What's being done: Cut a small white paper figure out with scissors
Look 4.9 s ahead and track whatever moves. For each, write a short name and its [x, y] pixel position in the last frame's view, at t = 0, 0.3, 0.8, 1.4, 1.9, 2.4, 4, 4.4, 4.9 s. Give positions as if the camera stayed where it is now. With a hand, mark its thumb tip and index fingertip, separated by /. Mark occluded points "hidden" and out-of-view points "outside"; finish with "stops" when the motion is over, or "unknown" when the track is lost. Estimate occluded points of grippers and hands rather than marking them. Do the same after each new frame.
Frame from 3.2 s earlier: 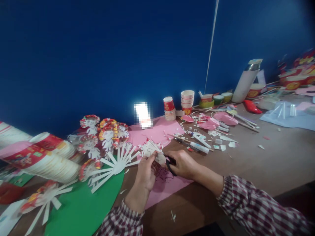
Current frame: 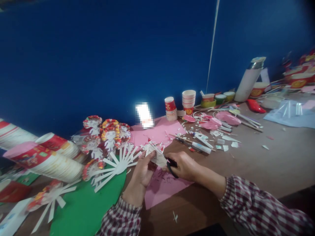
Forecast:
black-handled scissors: [168, 162] [168, 162] [168, 163] [168, 163] [168, 164] [169, 164] [171, 147] stops
left hand: [156, 152]/[151, 150] [156, 152]/[152, 151] [156, 151]/[154, 152] [156, 152]/[154, 152] [155, 153]/[155, 153] [156, 153]/[155, 153] [158, 152]/[155, 149] [164, 154]/[161, 150] [162, 153]/[159, 149]
right hand: [167, 166]/[167, 165] [165, 167]/[168, 167] [165, 168]/[167, 168] [164, 168]/[168, 168] [166, 169]/[163, 166] [169, 167]/[166, 168] [164, 152]/[165, 150] [164, 156]/[165, 151] [164, 153]/[165, 150]

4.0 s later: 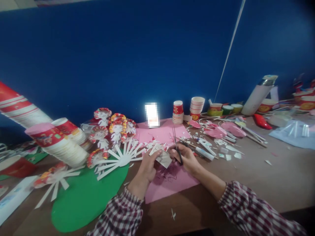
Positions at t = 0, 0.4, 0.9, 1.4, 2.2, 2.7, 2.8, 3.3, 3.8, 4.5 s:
small white paper with a figure outline: [163, 157] [165, 158] [164, 157] [164, 157] [161, 156] [158, 154] [157, 153] [156, 153] [158, 154] [159, 155]
black-handled scissors: [177, 147] [177, 149] [178, 149] [178, 149] [174, 151] [173, 153] [171, 156] [169, 159] stops
right hand: [170, 151]/[169, 150] [169, 155]/[169, 151] [170, 152]/[170, 150] [170, 157]/[170, 150] [167, 160]/[168, 152] [166, 160]/[167, 155] [166, 163]/[167, 158] [164, 168]/[165, 164] [165, 171]/[166, 168] [166, 169]/[166, 167]

